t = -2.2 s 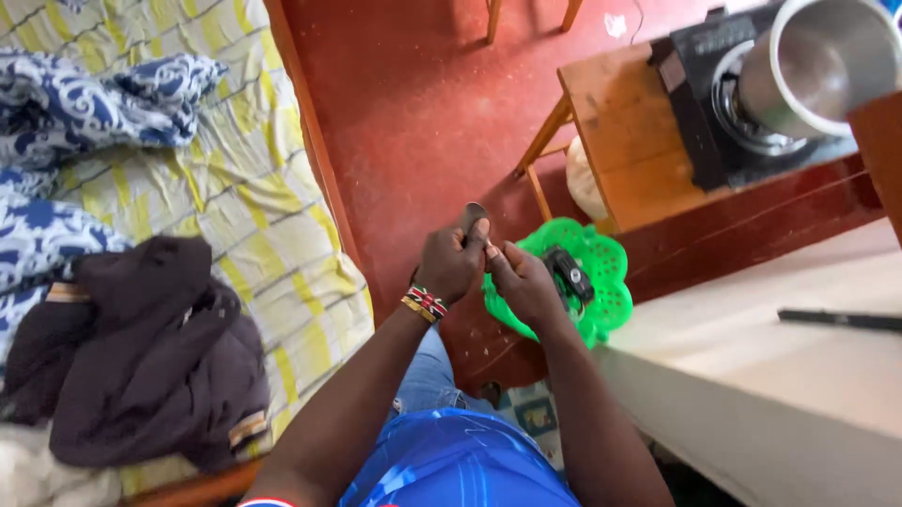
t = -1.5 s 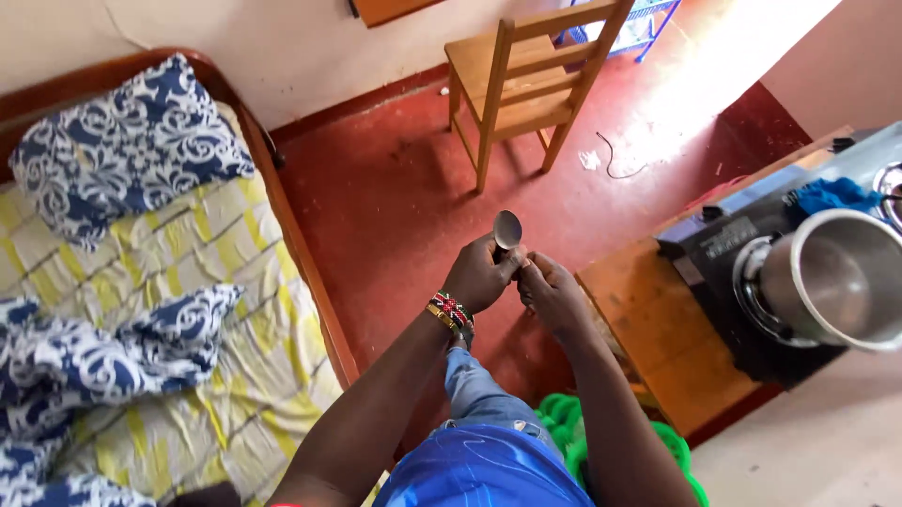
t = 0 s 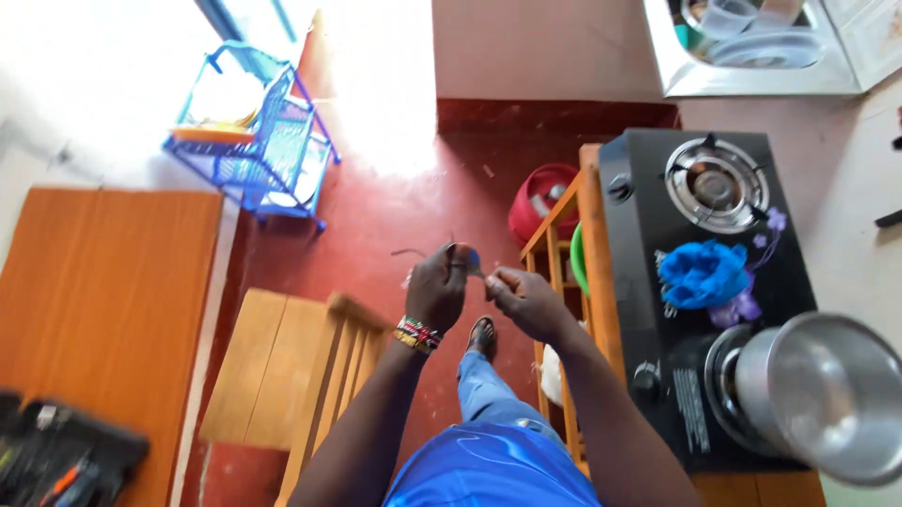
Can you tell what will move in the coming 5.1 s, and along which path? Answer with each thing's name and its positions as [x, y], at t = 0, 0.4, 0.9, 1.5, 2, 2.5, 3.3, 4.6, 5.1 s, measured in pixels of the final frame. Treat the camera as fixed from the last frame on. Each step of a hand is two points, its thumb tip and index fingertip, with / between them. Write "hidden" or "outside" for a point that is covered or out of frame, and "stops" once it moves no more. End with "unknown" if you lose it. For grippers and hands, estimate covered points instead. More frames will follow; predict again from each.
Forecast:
metal spoon: [475, 270] [508, 129] [574, 22] outside outside outside hidden hidden hidden
left hand: [466, 251]/[468, 261] [511, 118]/[500, 139] outside/[562, 32] outside outside outside [723, 0]/[721, 10] [695, 81]/[690, 99] [608, 211]/[608, 227]
right hand: [493, 279]/[492, 295] [524, 132]/[524, 150] [578, 33]/[569, 51] outside outside outside outside [698, 81]/[700, 92] [600, 212]/[605, 228]

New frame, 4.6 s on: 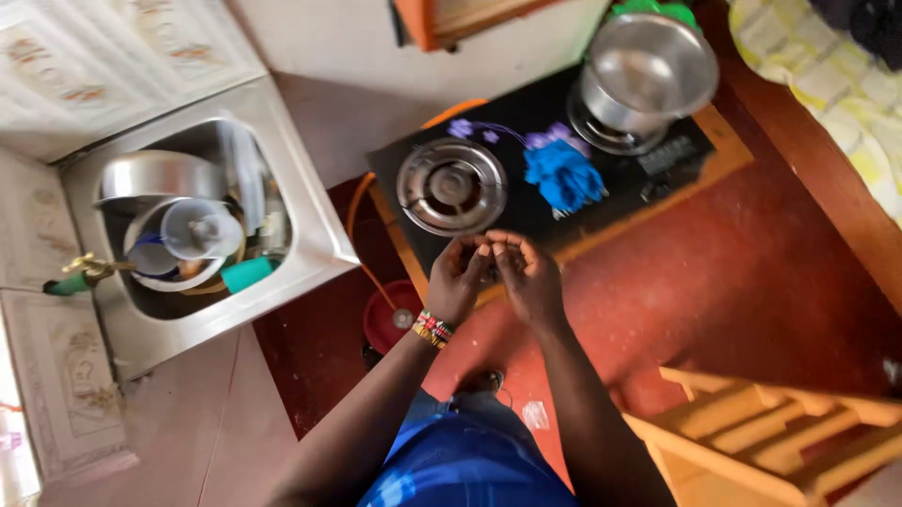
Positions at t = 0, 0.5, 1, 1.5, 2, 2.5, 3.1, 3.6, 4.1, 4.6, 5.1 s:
left hand: [485, 251]/[490, 247] [718, 288]/[719, 281] [860, 224]/[853, 224] outside outside outside outside outside outside outside outside
right hand: [497, 249]/[490, 240] [749, 297]/[735, 284] [895, 240]/[871, 228] outside outside outside outside outside outside outside outside

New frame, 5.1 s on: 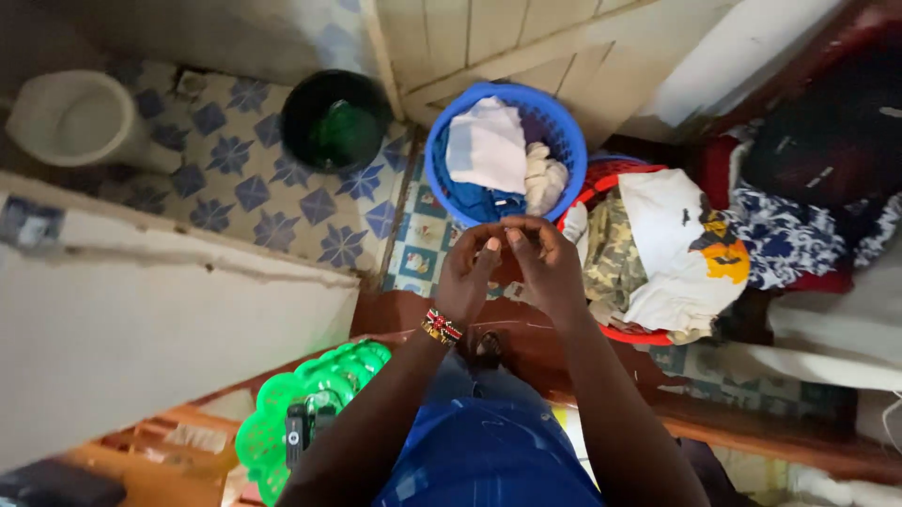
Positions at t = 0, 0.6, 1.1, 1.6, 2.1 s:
left hand: [495, 242]/[500, 231] [617, 221]/[623, 210] [771, 199]/[767, 192] outside outside
right hand: [513, 234]/[508, 223] [639, 222]/[639, 211] [803, 196]/[801, 185] outside outside

